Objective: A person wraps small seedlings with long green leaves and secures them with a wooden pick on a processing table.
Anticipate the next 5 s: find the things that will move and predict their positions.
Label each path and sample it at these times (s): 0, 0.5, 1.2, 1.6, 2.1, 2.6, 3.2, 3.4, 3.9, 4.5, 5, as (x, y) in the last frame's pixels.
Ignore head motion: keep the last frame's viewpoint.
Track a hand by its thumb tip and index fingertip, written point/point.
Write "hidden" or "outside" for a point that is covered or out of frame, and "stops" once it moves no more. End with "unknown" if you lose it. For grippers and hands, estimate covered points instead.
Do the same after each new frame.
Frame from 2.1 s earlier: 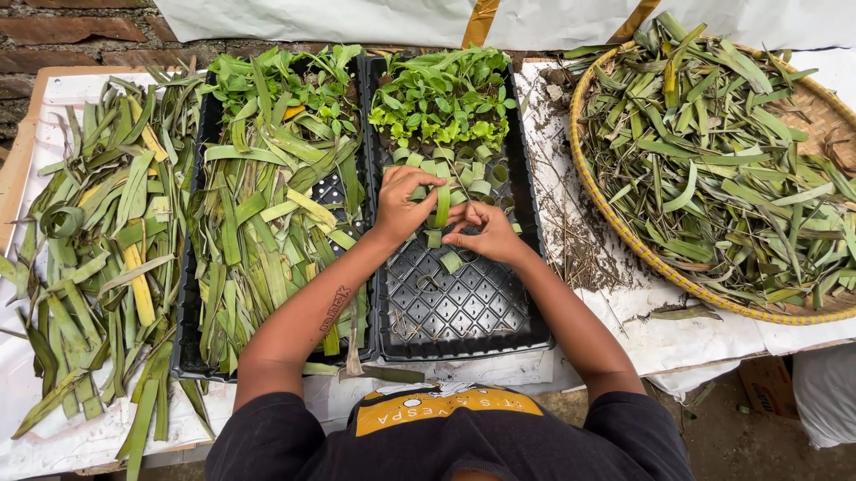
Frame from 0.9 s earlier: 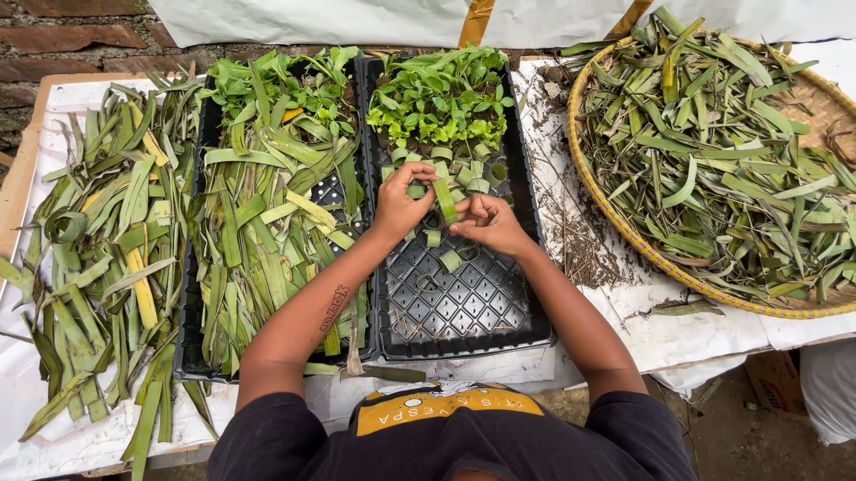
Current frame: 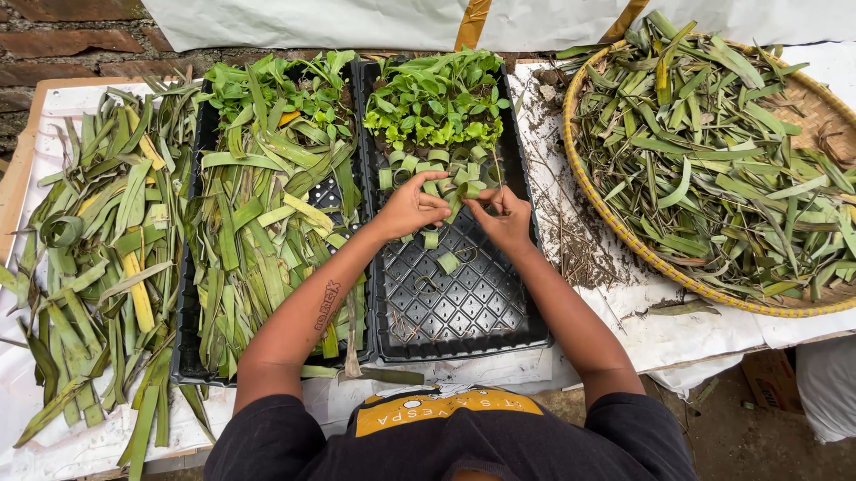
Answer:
thin wooden pick: (480, 199) (465, 213) (479, 200) (459, 211) (454, 218) (468, 208) (475, 200) (470, 205) (458, 210) (463, 207) (449, 202)
left hand: (448, 216)/(446, 174) (445, 217)/(450, 179) (447, 222)/(454, 197) (444, 219)/(455, 201) (443, 199)/(452, 198) (450, 200)/(460, 202) (454, 210)/(459, 199) (453, 214)/(460, 204) (450, 212)/(458, 201) (439, 199)/(444, 183) (438, 200)/(435, 180)
right hand: (466, 198)/(500, 215) (460, 203)/(484, 229) (465, 201)/(494, 211) (460, 207)/(481, 227) (464, 214)/(482, 233) (458, 210)/(489, 225) (463, 205)/(487, 226) (466, 206)/(486, 228) (463, 210)/(480, 230) (459, 207)/(480, 226) (452, 207)/(472, 226)

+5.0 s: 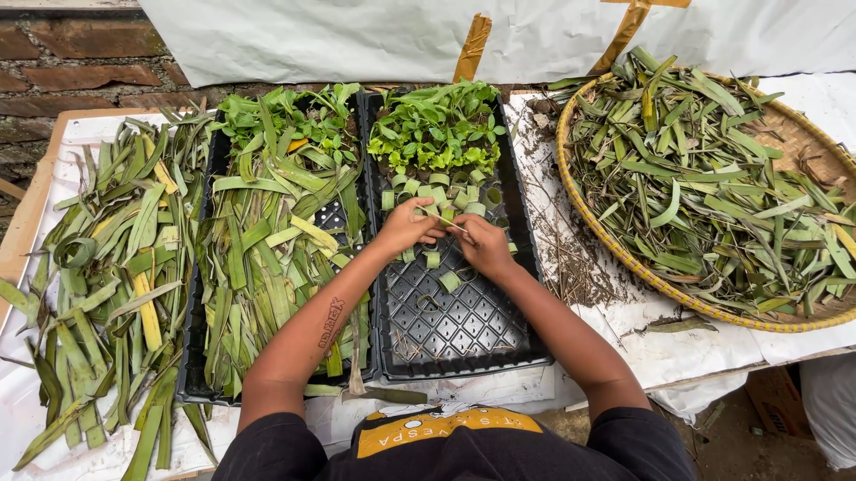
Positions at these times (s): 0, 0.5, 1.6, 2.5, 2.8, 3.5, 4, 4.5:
thin wooden pick: (448, 222) (473, 221) hidden (493, 215) (494, 226) (483, 252) (475, 262) (484, 253)
left hand: (438, 220)/(435, 201) (446, 224)/(443, 184) (451, 224)/(443, 183) (443, 217)/(431, 200) (445, 221)/(436, 202) (444, 225)/(439, 195) (444, 227)/(439, 199) (444, 221)/(430, 192)
right hand: (451, 226)/(471, 245) (456, 219)/(486, 232) (464, 216)/(487, 227) (453, 215)/(454, 209) (451, 220)/(453, 219) (452, 225)/(456, 228) (450, 227)/(455, 236) (452, 225)/(454, 227)

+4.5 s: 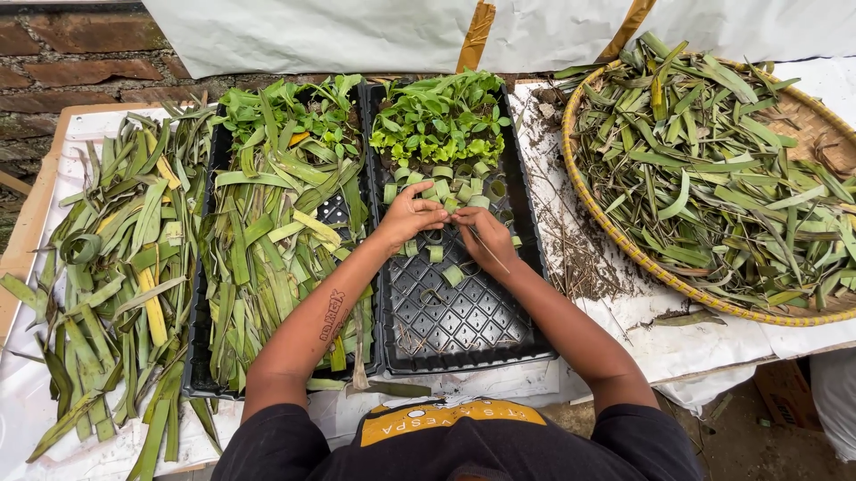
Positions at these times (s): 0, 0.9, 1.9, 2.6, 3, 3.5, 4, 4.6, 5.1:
thin wooden pick: (487, 247) (499, 239) (504, 216) (501, 213) (502, 212) (505, 219) (501, 225) stops
right hand: (455, 219)/(457, 221) (458, 214)/(465, 217) (462, 213)/(477, 210) (462, 211)/(478, 207) (461, 215)/(478, 210) (459, 212)/(476, 213) (453, 218)/(471, 218) (454, 216)/(464, 214) (454, 221)/(465, 219)

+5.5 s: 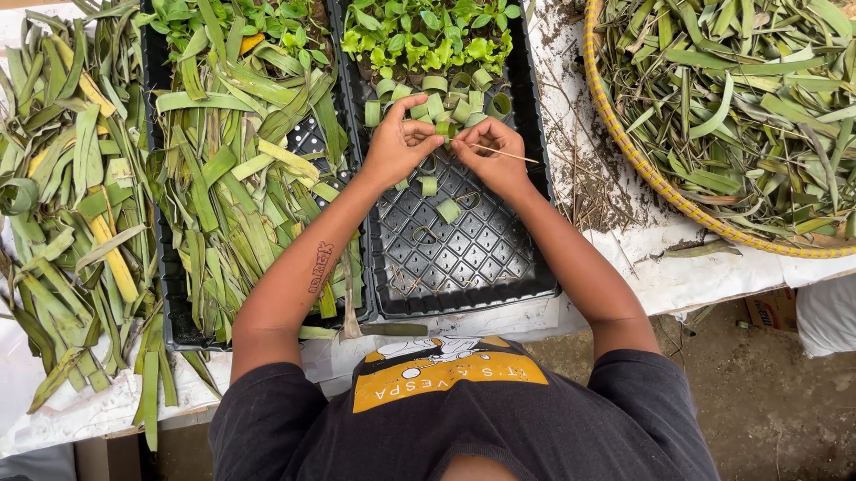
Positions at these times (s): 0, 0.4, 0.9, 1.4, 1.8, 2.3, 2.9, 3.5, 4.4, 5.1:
thin wooden pick: (502, 152) (499, 164) (498, 160) (508, 111) hidden hidden hidden hidden hidden hidden
green leaf strip: (292, 114) (292, 114) (292, 114) (292, 114) (292, 114) (292, 114) (292, 114) (289, 115) (286, 117) (287, 136)
left hand: (439, 139)/(423, 96) (442, 149)/(429, 100) (440, 140)/(427, 95) (446, 144)/(430, 93) (443, 136)/(424, 95) (444, 141)/(430, 92) (443, 139)/(426, 93) (331, 96)/(318, 69) (251, 144)/(222, 77) (319, 162)/(307, 101)
right hand: (452, 144)/(466, 139) (451, 146)/(468, 151) (452, 137)/(465, 132) (465, 124)/(471, 125) (468, 128)/(457, 127) (458, 139)/(457, 140) stops

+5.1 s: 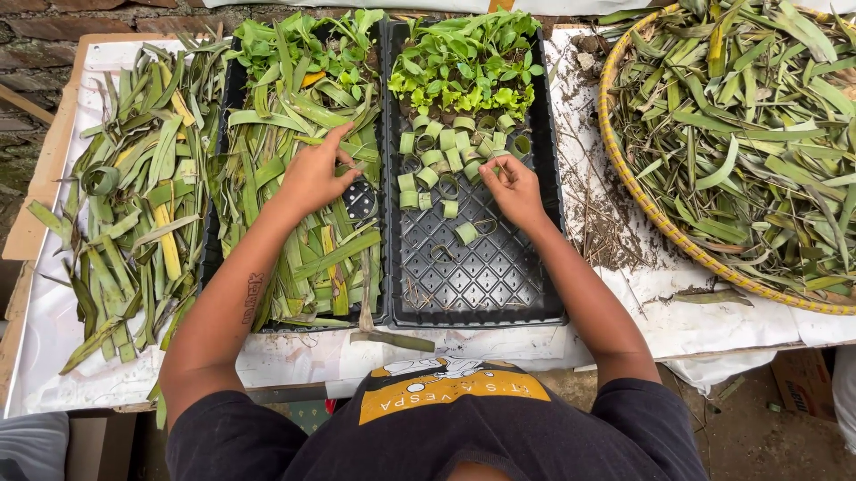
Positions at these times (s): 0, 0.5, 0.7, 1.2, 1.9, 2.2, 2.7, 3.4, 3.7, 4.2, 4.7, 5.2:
thin wooden pick: hidden hidden hidden (493, 183) (471, 180) (506, 167) hidden hidden hidden hidden hidden hidden
green leaf strip: (334, 151) (376, 145) (405, 155) (470, 204) (467, 210) (469, 187) (475, 186) (489, 170) stops
left hand: (357, 179)/(355, 126) (378, 138)/(368, 101) (410, 136)/(398, 106) (479, 185)/(472, 147) (476, 190)/(466, 150) (474, 184)/(462, 148) (477, 185)/(471, 133) (482, 177)/(490, 151) (477, 171)/(477, 142) (474, 167)/(462, 127) (477, 172)/(473, 136) (476, 175)/(473, 137)
right hand: (482, 171)/(484, 169) (481, 172)/(483, 171) (483, 170)/(483, 167) (492, 177)/(481, 167) (494, 176)/(481, 171) (499, 167)/(498, 154) (488, 168)/(482, 167) (490, 169)/(491, 177) (488, 170)/(488, 175) (476, 175)/(479, 171) (485, 169)/(486, 173) (485, 172)/(486, 175)

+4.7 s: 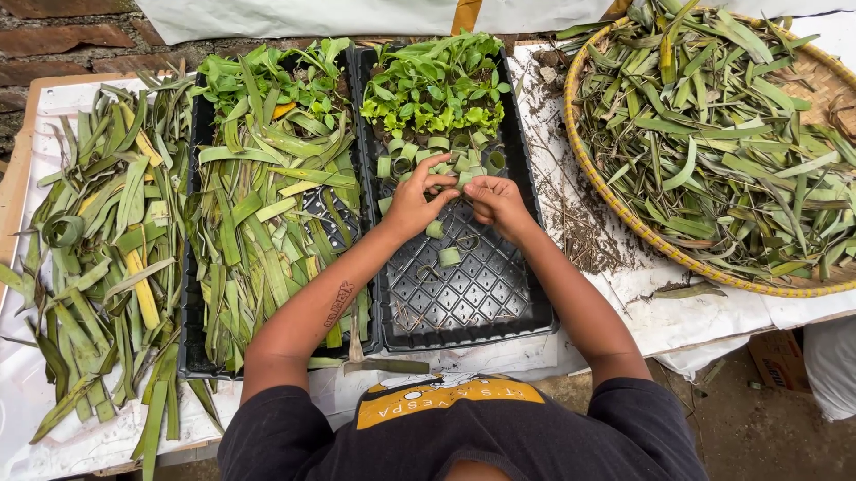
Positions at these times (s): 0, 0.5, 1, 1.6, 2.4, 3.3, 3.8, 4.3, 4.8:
thin wooden pick: hidden hidden hidden (488, 169) (498, 180) (481, 198) (474, 212) (482, 223) (477, 210)
left hand: (457, 190)/(450, 155) (457, 192)/(451, 155) (459, 193)/(451, 153) (450, 190)/(428, 155) (449, 190)/(425, 157) (449, 190)/(428, 155) (448, 187)/(430, 153) (450, 190)/(431, 146) (450, 186)/(447, 163)
right hand: (465, 185)/(465, 189) (465, 188)/(466, 191) (466, 186)/(466, 189) (482, 169)/(459, 179) (465, 184)/(465, 175) (459, 187)/(467, 192) stops

